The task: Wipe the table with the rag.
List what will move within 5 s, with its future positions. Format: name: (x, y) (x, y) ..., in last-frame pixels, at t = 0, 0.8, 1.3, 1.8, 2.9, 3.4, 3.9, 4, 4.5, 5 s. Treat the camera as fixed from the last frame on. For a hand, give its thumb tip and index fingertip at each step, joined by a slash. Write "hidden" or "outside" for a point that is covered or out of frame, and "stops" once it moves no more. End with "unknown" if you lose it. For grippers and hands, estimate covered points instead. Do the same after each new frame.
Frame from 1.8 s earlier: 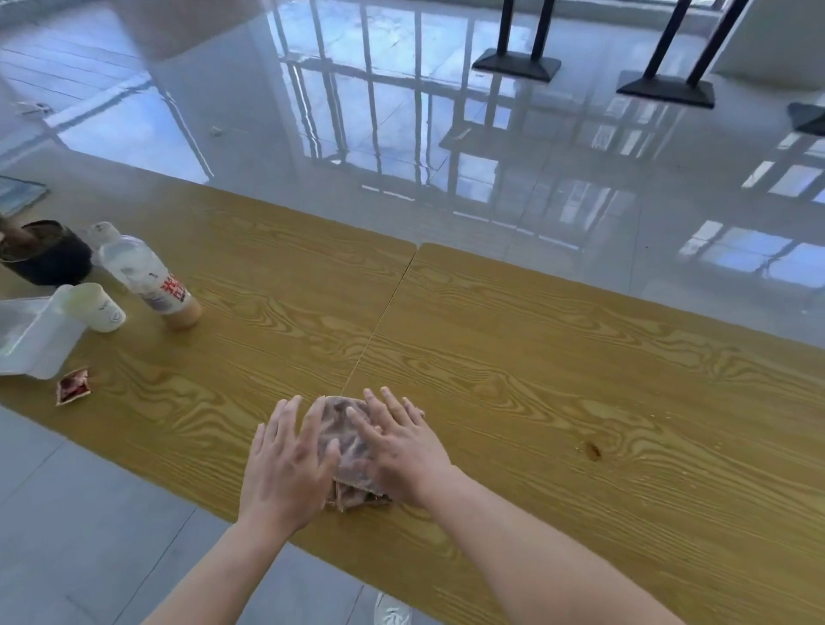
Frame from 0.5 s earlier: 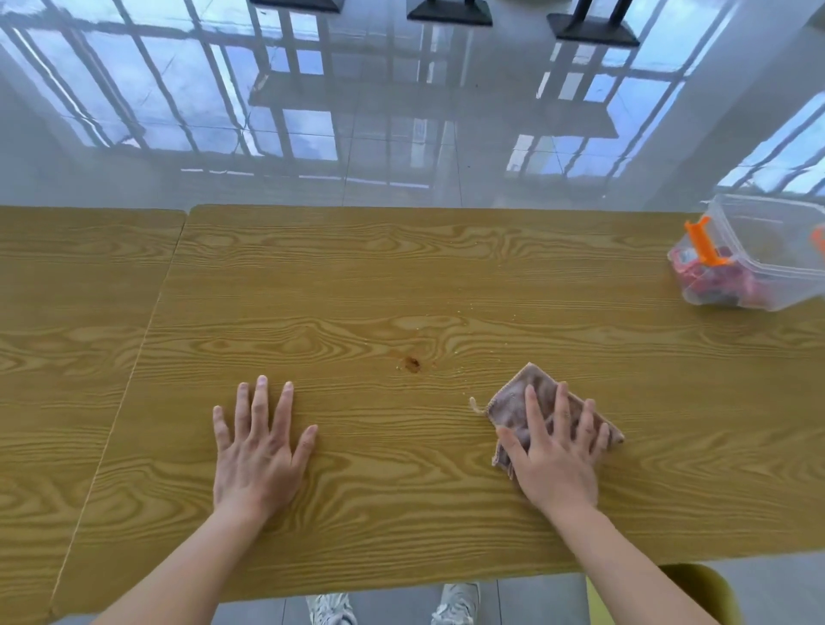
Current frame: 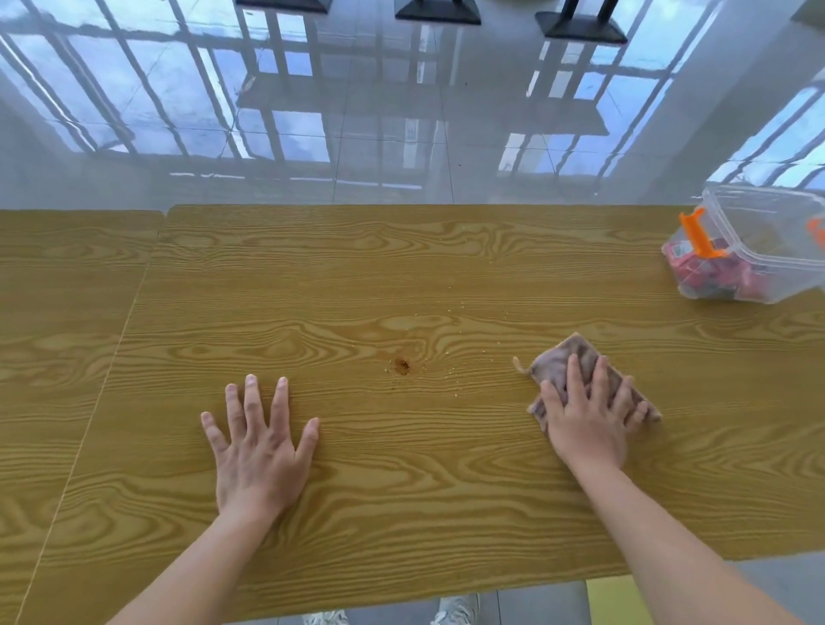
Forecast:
grey-brown rag: (583, 384) (498, 380) (520, 298) (569, 267) (476, 273) (543, 251) (400, 267) (398, 301) (361, 287) (284, 276)
left hand: (312, 419)/(278, 379) (313, 422)/(278, 383) (311, 423)/(278, 383) (316, 420)/(284, 386) (313, 418)/(281, 393) (321, 413)/(283, 394) (316, 412)/(280, 394) (316, 414)/(281, 395) (315, 418)/(282, 391) (290, 422)/(259, 389)
right hand: (551, 380)/(576, 358) (483, 391)/(477, 360) (495, 299)/(500, 278) (550, 258)/(561, 248) (473, 254)/(464, 254) (542, 230)/(539, 232) (397, 273)/(379, 267) (398, 309)/(379, 309) (365, 295)/(342, 283) (275, 292)/(262, 279)

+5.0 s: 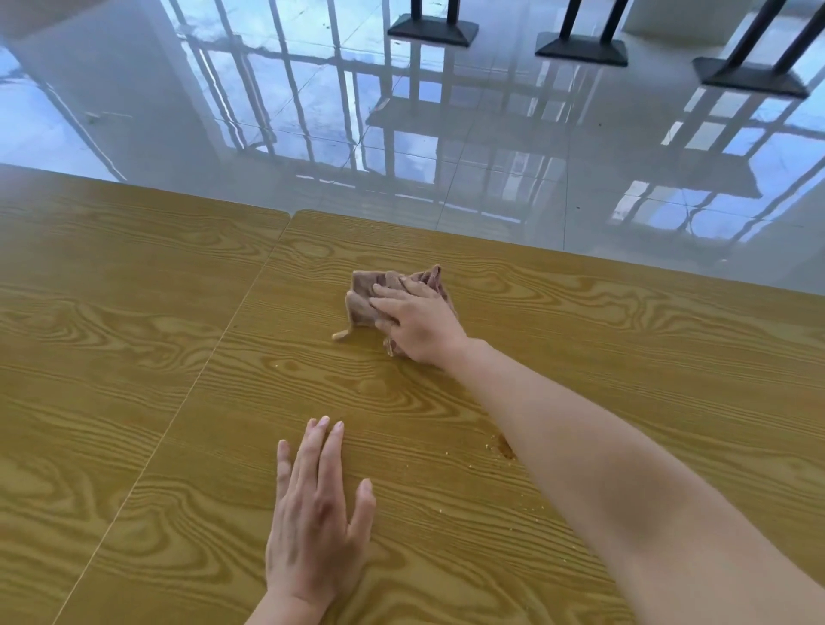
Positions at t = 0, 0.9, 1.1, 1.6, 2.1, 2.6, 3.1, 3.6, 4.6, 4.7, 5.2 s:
grey-brown rag: (391, 304) (526, 413) (507, 456) (475, 511) (446, 458) (621, 492) (641, 556) (678, 621) (532, 587) (485, 591) (464, 478)
left hand: (365, 482)/(339, 428) (363, 482)/(355, 438) (359, 479)/(354, 436) (356, 479)/(353, 435) (348, 480)/(351, 438) (345, 482)/(351, 445) (311, 558)/(339, 511) (347, 568)/(354, 511) (354, 566)/(361, 508) (345, 571)/(357, 510) (330, 568)/(347, 510)
right hand: (378, 320)/(366, 302) (539, 409)/(525, 386) (518, 435)/(487, 427) (490, 498)/(463, 482) (452, 453)/(427, 439) (630, 482)/(621, 451) (646, 525)/(630, 502) (706, 614)/(700, 577) (531, 604)/(537, 579) (498, 584)/(488, 562) (484, 481)/(462, 469)

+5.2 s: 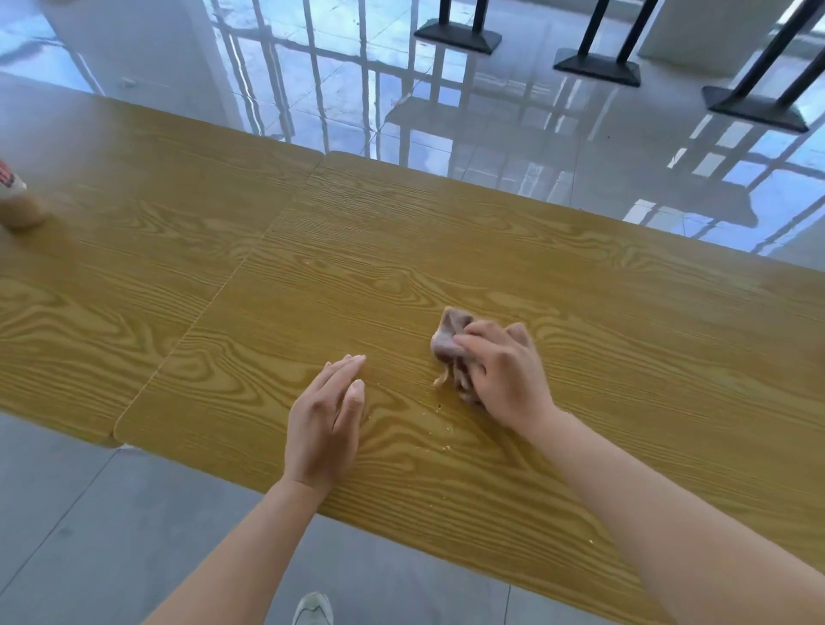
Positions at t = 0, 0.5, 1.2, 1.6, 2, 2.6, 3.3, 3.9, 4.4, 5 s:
grey-brown rag: (460, 353) (411, 286) (402, 326) (516, 384) (588, 486) (514, 395) (454, 470) (472, 508) (383, 470) (528, 431)
left hand: (351, 381)/(364, 357) (293, 432)/(318, 404) (329, 423)/(337, 407) (325, 428)/(342, 409) (316, 424)/(341, 401) (253, 588)/(276, 538) (403, 537)/(433, 528) (399, 532)/(432, 532) (392, 532)/(422, 529) (421, 549)/(448, 534)
right hand: (476, 355)/(459, 346) (404, 277)/(390, 271) (417, 322)/(389, 318) (529, 382)/(501, 353) (600, 495)/(594, 474) (491, 418)/(508, 372) (461, 480)/(448, 459) (479, 498)/(456, 487) (390, 476)/(372, 467) (531, 425)/(515, 406)

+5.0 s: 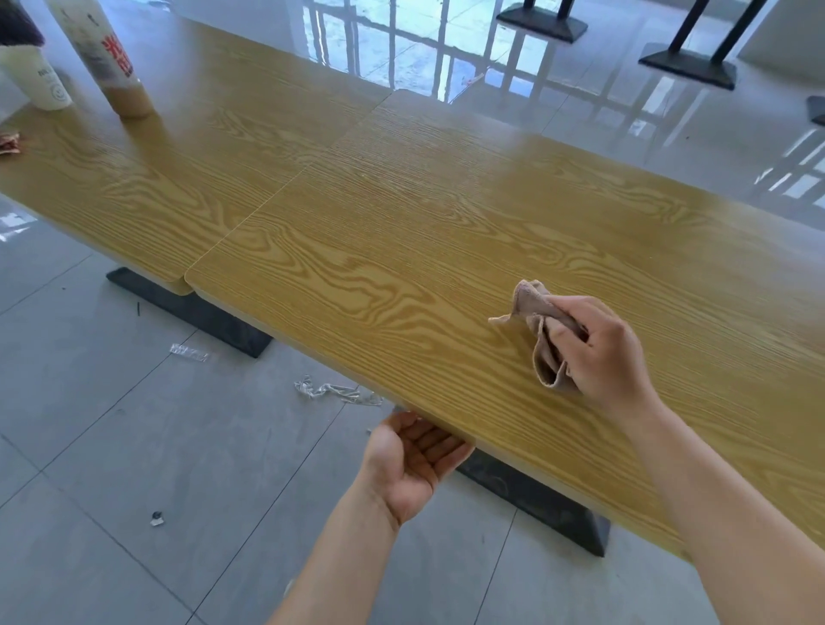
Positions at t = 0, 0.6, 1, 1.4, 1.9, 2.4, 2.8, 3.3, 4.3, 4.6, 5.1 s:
grey-brown rag: (547, 330) (428, 444) (516, 408) (605, 432) (767, 504) outside outside outside outside outside outside
left hand: (428, 420)/(454, 416) (420, 402)/(462, 418) (408, 453)/(445, 459) (480, 416)/(520, 417) (578, 421)/(627, 433) outside outside outside outside outside outside/(766, 500)
right hand: (551, 323)/(538, 306) (427, 440)/(422, 425) (516, 375)/(508, 371) (605, 406)/(607, 400) (775, 463)/(785, 451) outside outside outside outside outside outside

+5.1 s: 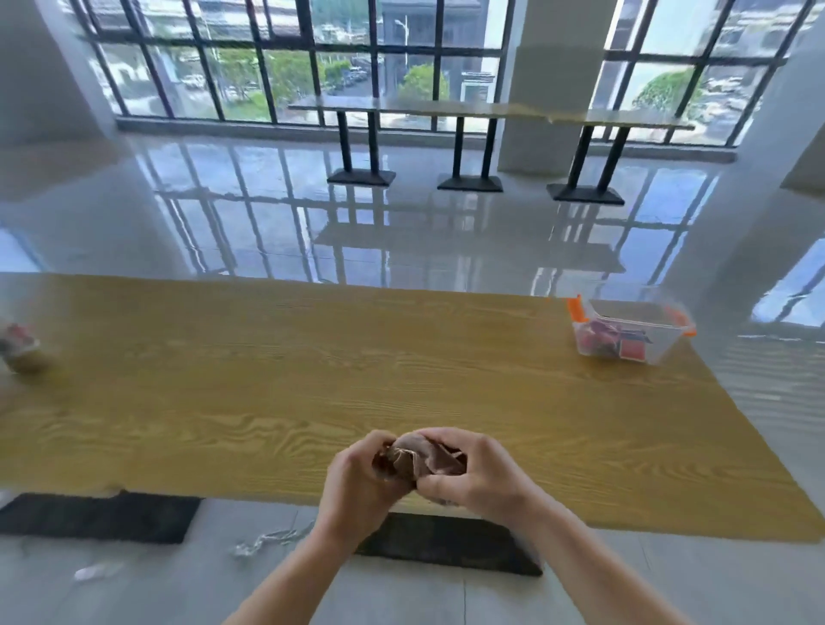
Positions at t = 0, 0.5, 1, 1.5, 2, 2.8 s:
grey-brown rag: (418, 460) (250, 413) (221, 383) (228, 364) (252, 369) (252, 367)
left hand: (426, 480)/(408, 459) (252, 426)/(237, 412) (207, 402)/(198, 390) (224, 366)/(215, 364) (243, 381)/(248, 368) (239, 358)/(232, 335)
right hand: (417, 483)/(405, 445) (240, 423)/(232, 401) (226, 386)/(216, 374) (244, 370)/(230, 362) (256, 381)/(246, 363) (257, 354)/(267, 342)

